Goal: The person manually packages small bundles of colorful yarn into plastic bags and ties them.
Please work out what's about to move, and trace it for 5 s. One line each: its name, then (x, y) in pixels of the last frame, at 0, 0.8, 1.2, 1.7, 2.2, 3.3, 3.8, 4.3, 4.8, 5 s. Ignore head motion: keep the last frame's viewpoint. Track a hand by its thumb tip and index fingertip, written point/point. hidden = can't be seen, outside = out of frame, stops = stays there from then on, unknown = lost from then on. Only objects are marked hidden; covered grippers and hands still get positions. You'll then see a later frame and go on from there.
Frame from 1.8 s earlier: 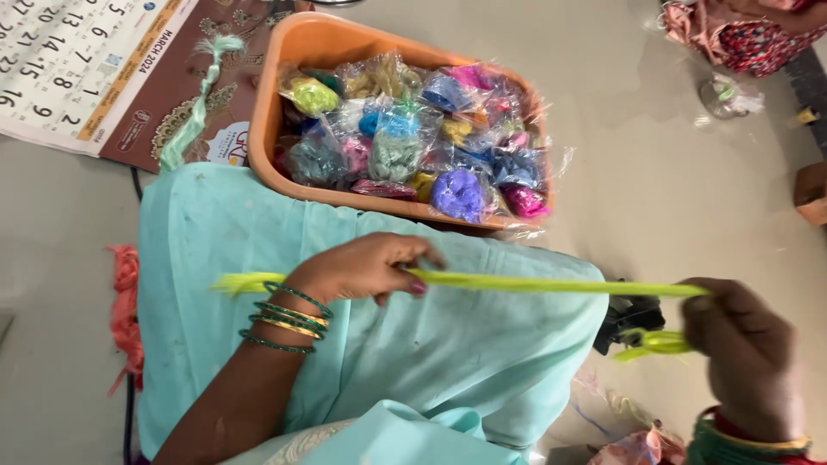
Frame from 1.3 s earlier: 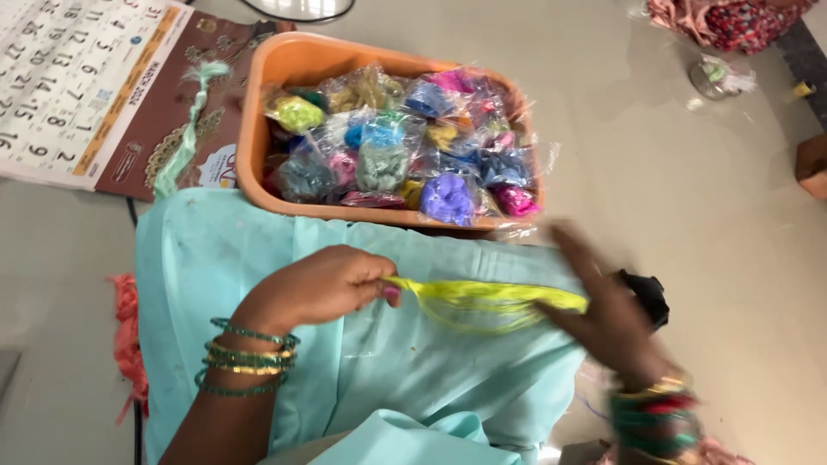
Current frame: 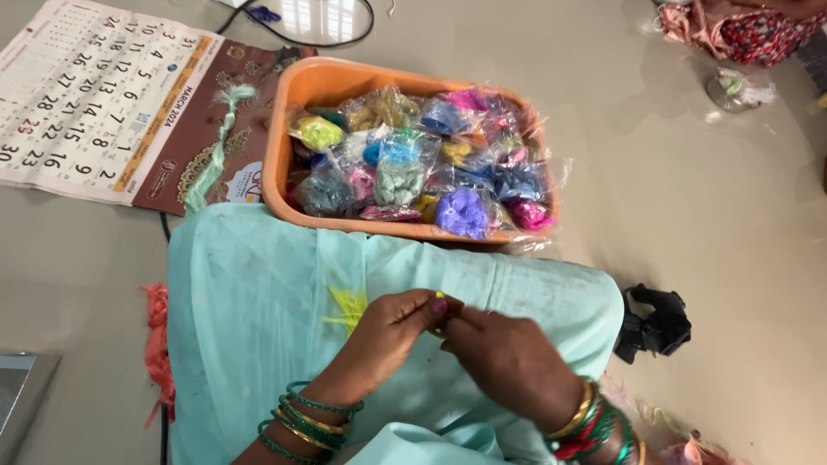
long lime-yellow yarn skein: (438, 307) (426, 342) (443, 361) (442, 351) (459, 320) (460, 335) (443, 337) (450, 327) (461, 353) (484, 335)
left hand: (440, 302)/(455, 311) (415, 269)/(459, 313) (451, 344)/(464, 342) (453, 323)/(457, 328) (457, 317)/(460, 315) (449, 324)/(456, 319) (438, 298)/(447, 312) (424, 303)/(428, 310) (468, 379)/(490, 297) (460, 351)/(473, 320)
right hand: (456, 350)/(442, 330) (454, 335)/(442, 318) (479, 348)/(463, 338) (474, 351)/(456, 345) (471, 332)/(471, 322) (478, 337)/(468, 331) (485, 363)/(466, 362) (503, 352)/(488, 355) (502, 363)/(482, 363) (504, 346)/(483, 323)

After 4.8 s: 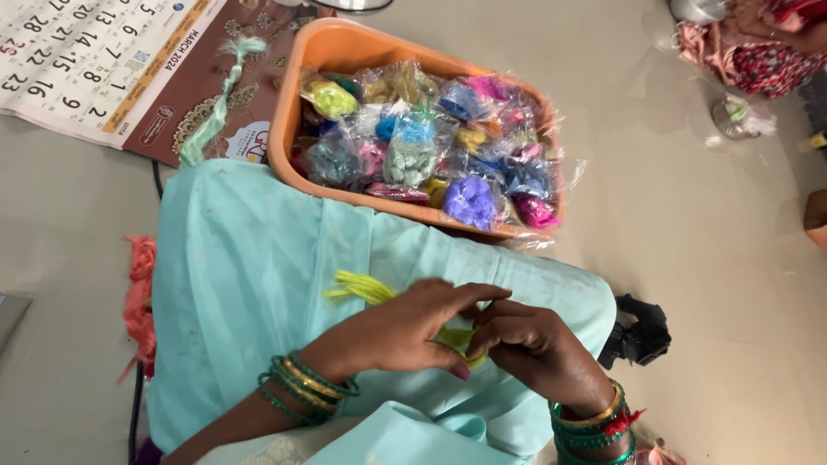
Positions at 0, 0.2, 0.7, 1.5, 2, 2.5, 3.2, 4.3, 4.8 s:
long lime-yellow yarn skein: (459, 342) (484, 326) (469, 317) (474, 326) (473, 319) (472, 312) (426, 303) (444, 322) (440, 344)
left hand: (465, 369)/(495, 288) (457, 341)/(472, 309) (427, 316)/(428, 290) (448, 330)/(456, 328) (470, 322)/(479, 338) (471, 320)/(467, 326) (462, 330)/(455, 354) (458, 326)/(457, 309) (454, 313)/(458, 325)
right hand: (497, 356)/(479, 354) (502, 339)/(484, 313) (520, 331)/(516, 321) (558, 319)/(546, 308) (555, 312)/(548, 297) (513, 329)/(494, 310) (472, 351)/(448, 300) (480, 340)/(467, 318) (475, 331)/(480, 320)

